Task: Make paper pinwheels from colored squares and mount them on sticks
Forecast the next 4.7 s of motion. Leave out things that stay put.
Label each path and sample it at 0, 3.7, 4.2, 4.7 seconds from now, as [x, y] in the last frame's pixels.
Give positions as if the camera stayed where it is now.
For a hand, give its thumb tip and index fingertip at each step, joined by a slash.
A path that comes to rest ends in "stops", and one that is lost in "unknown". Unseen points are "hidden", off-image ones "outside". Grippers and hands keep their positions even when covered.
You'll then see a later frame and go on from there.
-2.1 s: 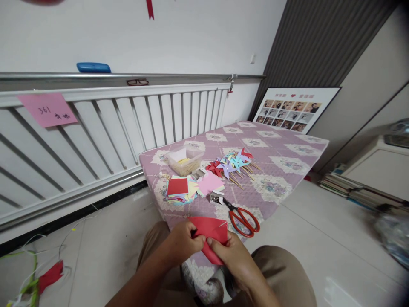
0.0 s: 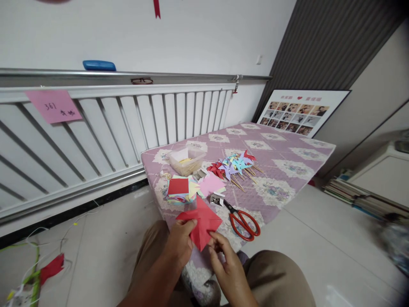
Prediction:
red paper pinwheel: [201, 222] [205, 250] [207, 247] [207, 245]
right hand: [211, 247]/[209, 234] [216, 256]/[217, 267] [214, 246]/[216, 259] [213, 244]/[217, 255]

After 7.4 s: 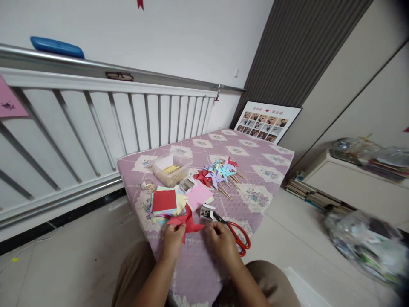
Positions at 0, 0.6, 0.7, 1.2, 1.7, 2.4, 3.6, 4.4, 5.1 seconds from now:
red paper pinwheel: hidden [188, 224] [188, 224] [187, 223] [187, 223] [199, 257] [215, 266] [214, 265] [213, 268]
right hand: [209, 226]/[207, 230] [207, 211]/[205, 214] [207, 211]/[206, 214] [205, 210]/[204, 214] [210, 242]/[213, 251] [221, 264]/[221, 268] [222, 276]/[221, 286] [224, 277]/[220, 286] [220, 280]/[219, 291]

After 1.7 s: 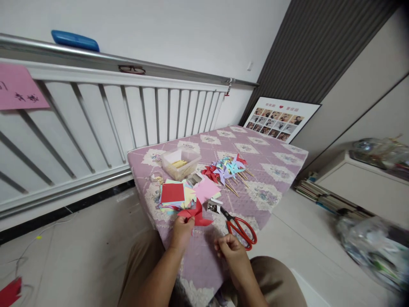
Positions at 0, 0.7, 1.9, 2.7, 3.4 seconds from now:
red paper pinwheel: [196, 216] [207, 248] [223, 257] stops
left hand: [195, 216]/[195, 216] [208, 247]/[207, 246] [221, 260]/[223, 274] [221, 259]/[226, 267] [220, 263]/[225, 262]
right hand: [218, 234]/[221, 244] [231, 255]/[230, 259] [231, 266]/[230, 275] [233, 267]/[229, 275] [230, 269]/[228, 279]

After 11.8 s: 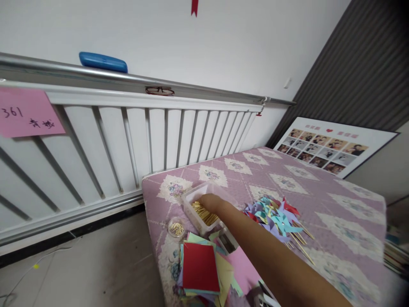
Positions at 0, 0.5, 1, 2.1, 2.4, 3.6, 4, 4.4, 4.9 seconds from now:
bunch of wooden sticks: hidden [209, 189] outside outside stops
right hand: [197, 203]/[199, 201] [207, 193]/[206, 192] outside/[230, 305] outside outside outside outside outside unknown

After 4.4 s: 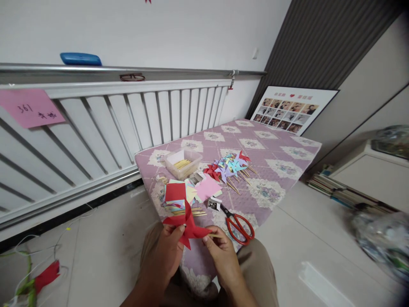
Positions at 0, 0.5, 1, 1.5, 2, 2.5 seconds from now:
red paper pinwheel: [187, 226] [184, 235] [187, 241] [187, 243] [184, 241] [184, 240]
single wooden stick: [205, 233] [208, 232] [196, 242] [194, 245] stops
left hand: [186, 223]/[185, 216] [183, 231]/[183, 232] [187, 237]/[188, 241] [186, 239]/[186, 241] stops
right hand: [204, 233]/[205, 234] [209, 235]/[207, 243] [198, 244]/[200, 257] stops

